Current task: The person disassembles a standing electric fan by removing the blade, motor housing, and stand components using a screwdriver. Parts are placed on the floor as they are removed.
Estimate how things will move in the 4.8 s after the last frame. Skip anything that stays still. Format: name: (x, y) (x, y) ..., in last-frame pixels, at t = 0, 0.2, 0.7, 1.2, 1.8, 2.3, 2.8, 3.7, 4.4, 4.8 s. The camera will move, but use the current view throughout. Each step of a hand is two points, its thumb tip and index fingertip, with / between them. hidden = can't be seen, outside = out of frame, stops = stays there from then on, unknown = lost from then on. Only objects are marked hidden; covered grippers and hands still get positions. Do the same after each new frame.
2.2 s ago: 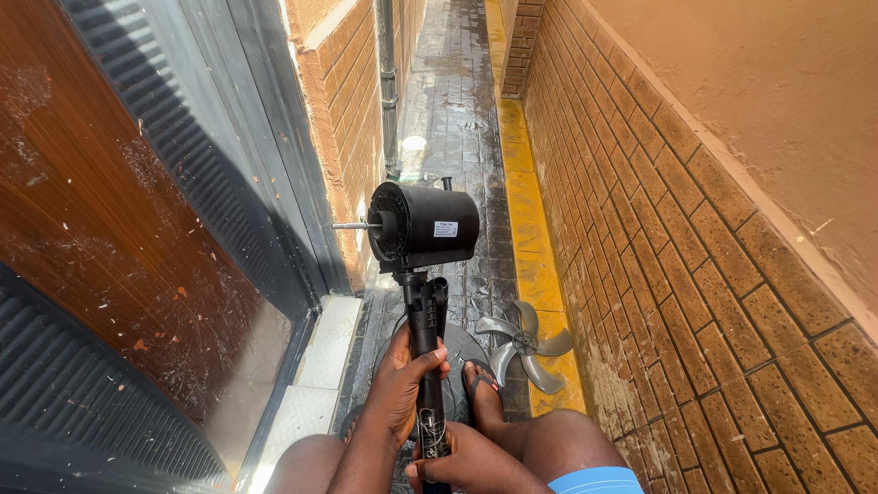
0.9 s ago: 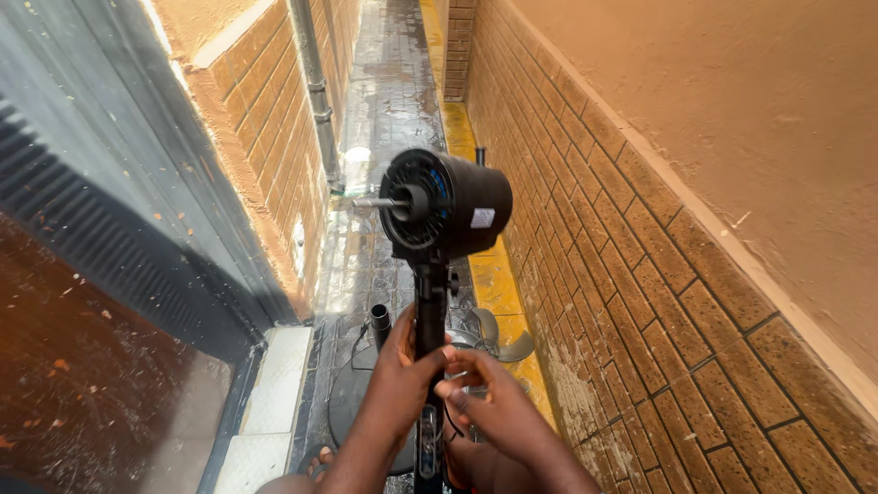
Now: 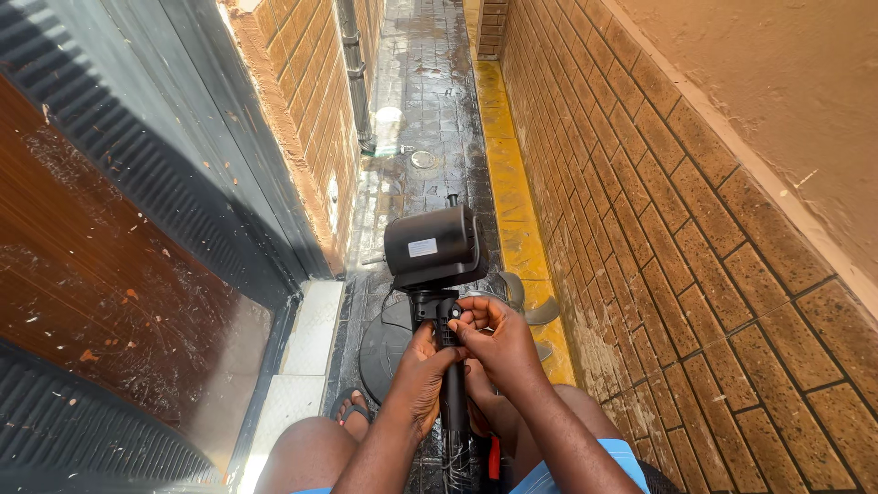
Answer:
black fan motor head with pole: (434, 259) (419, 259) (419, 256) (424, 247) (448, 234) (459, 248) (460, 250) (504, 239) (451, 242) (455, 239)
bolt with black knob: (454, 312) (445, 312) (442, 311) (452, 303) (474, 297) hidden hidden hidden (466, 300) (466, 301)
left hand: (466, 347)/(460, 316) (462, 342)/(458, 313) (461, 339)/(457, 312) (459, 343)/(453, 305) (459, 336)/(442, 293) (477, 342)/(441, 287) (481, 338)/(441, 288) (468, 328)/(439, 282) (458, 331)/(438, 297) (457, 326)/(453, 302)
right hand: (454, 325)/(457, 307) (448, 329)/(450, 307) (446, 327)/(450, 304) (451, 316)/(454, 295) (475, 299)/(469, 287) (471, 315)/(457, 306) (471, 317)/(460, 309) (479, 306)/(485, 288) (468, 305)/(468, 298) (468, 308)/(476, 299)

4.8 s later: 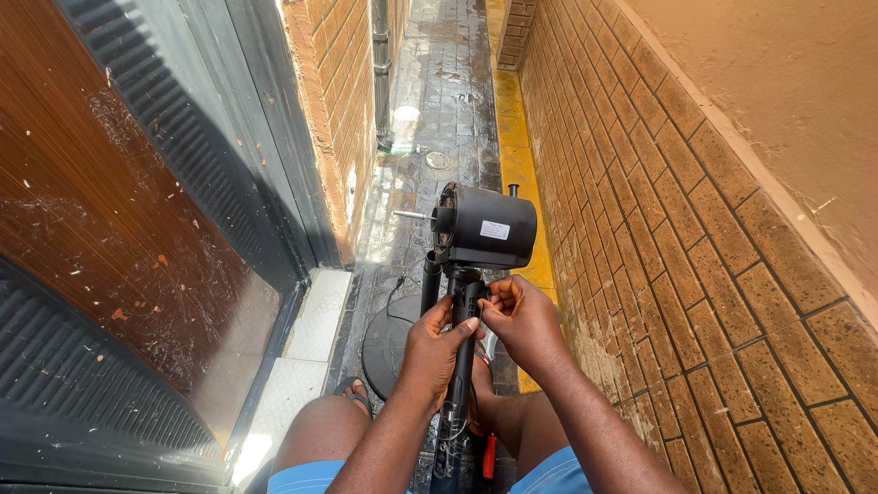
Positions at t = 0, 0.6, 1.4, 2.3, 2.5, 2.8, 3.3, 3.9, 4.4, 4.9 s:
left hand: (475, 321)/(471, 299) (478, 320)/(476, 301) (484, 324)/(471, 305) (482, 318)/(468, 298) (477, 319)/(464, 299) (479, 317)/(466, 296) (480, 318)/(469, 298) (480, 320)/(465, 298) (455, 304)/(466, 298) (431, 290)/(469, 296)

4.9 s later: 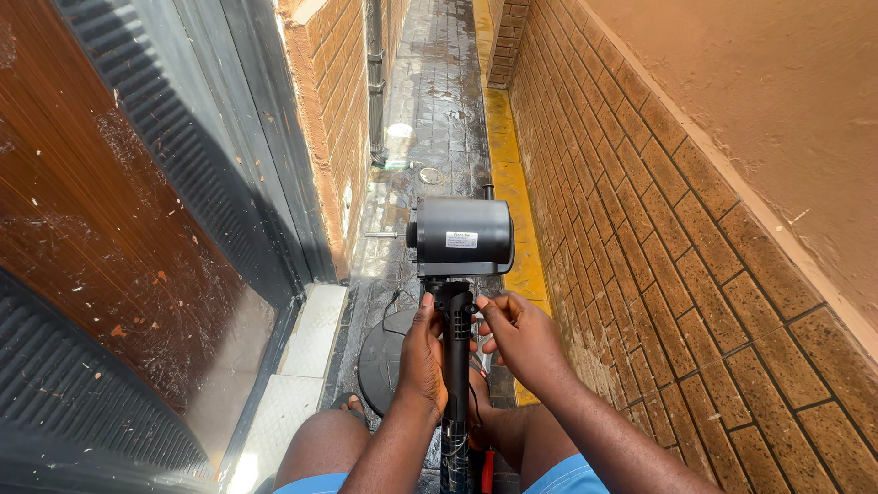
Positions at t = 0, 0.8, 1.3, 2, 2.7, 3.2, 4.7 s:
black fan motor head with pole: (461, 244) (442, 269) (442, 274) (445, 275) (447, 276) (441, 273) (440, 273)
bolt with black knob: (477, 310) (468, 331) stops
left hand: (423, 298)/(461, 303) (447, 316)/(455, 314) (451, 311)/(462, 314) stops
right hand: (479, 304)/(484, 317) (468, 338)/(475, 325) (466, 343)/(461, 326) (460, 339)/(459, 325) (469, 339)/(463, 330) (462, 343)/(462, 327) (458, 330)/(470, 341)

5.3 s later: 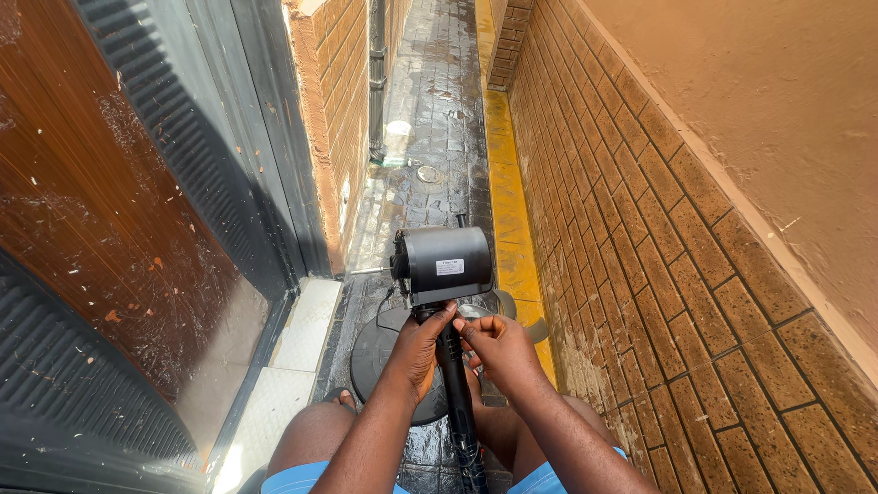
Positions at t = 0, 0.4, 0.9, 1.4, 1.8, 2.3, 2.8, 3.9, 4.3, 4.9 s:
right hand: (460, 329)/(469, 339) (473, 328)/(470, 320) (471, 322)/(465, 321) (461, 335)/(459, 316) (458, 336)/(463, 328) (458, 329)/(468, 346) (461, 324)/(469, 342) (465, 338)/(460, 322) (456, 335)/(457, 324) (453, 326)/(458, 330)

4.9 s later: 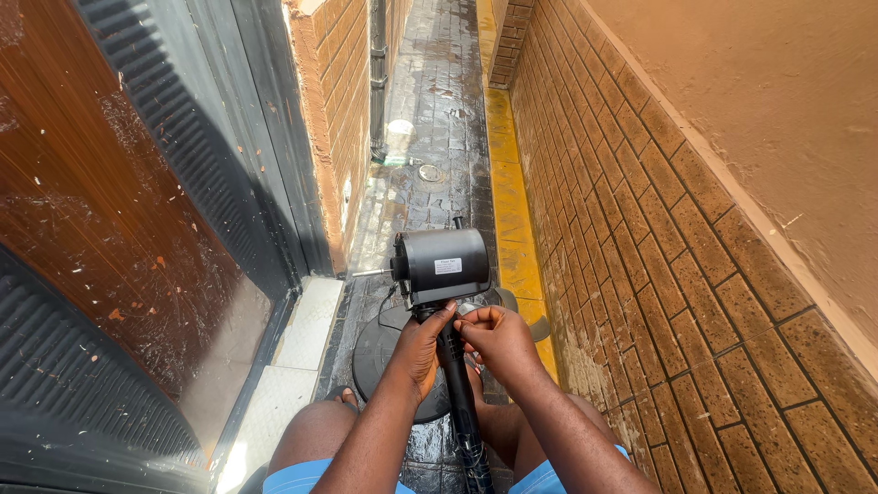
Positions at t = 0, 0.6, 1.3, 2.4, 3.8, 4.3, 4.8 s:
black fan motor head with pole: (442, 270) (440, 269) (441, 268) (440, 258) (404, 266) stops
bolt with black knob: (465, 322) (469, 320) (482, 325) (473, 304) (456, 313) (447, 317) (446, 317)
left hand: (452, 303)/(460, 316) (448, 302)/(456, 307) (431, 303)/(450, 306) (445, 317)/(453, 293) (429, 291)/(433, 285) (430, 292)/(433, 291) (431, 293)/(434, 297)
right hand: (454, 324)/(459, 328) (472, 326)/(470, 313) (497, 325)/(485, 323) (451, 300)/(451, 306) (465, 317)/(461, 297) (447, 324)/(445, 304) (451, 315)/(444, 311)

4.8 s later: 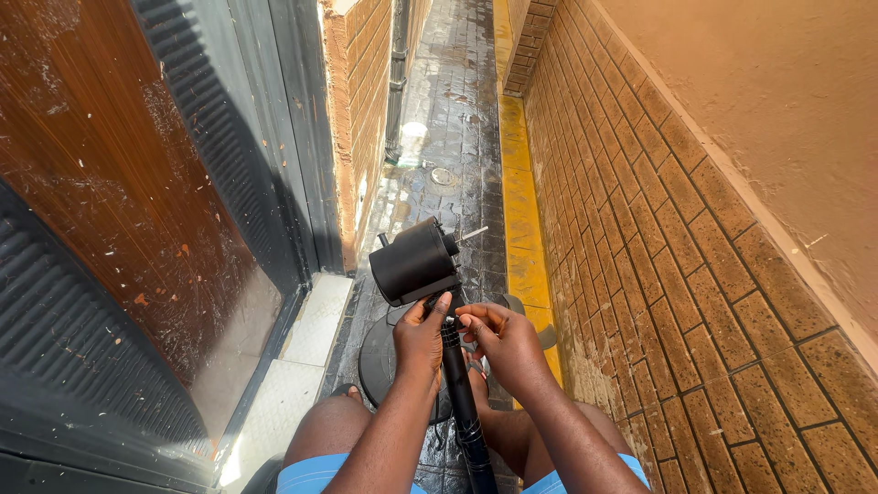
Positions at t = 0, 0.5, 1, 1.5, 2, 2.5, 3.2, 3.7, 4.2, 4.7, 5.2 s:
right hand: (466, 320)/(458, 316) (473, 315)/(461, 312) (464, 317)/(461, 317) (473, 313)/(467, 316) (470, 307)/(463, 305) (471, 312)/(460, 307) (470, 316)/(464, 316) (473, 311)/(463, 313) (473, 311)/(463, 308) (475, 315)/(467, 320) (496, 313)/(487, 314)

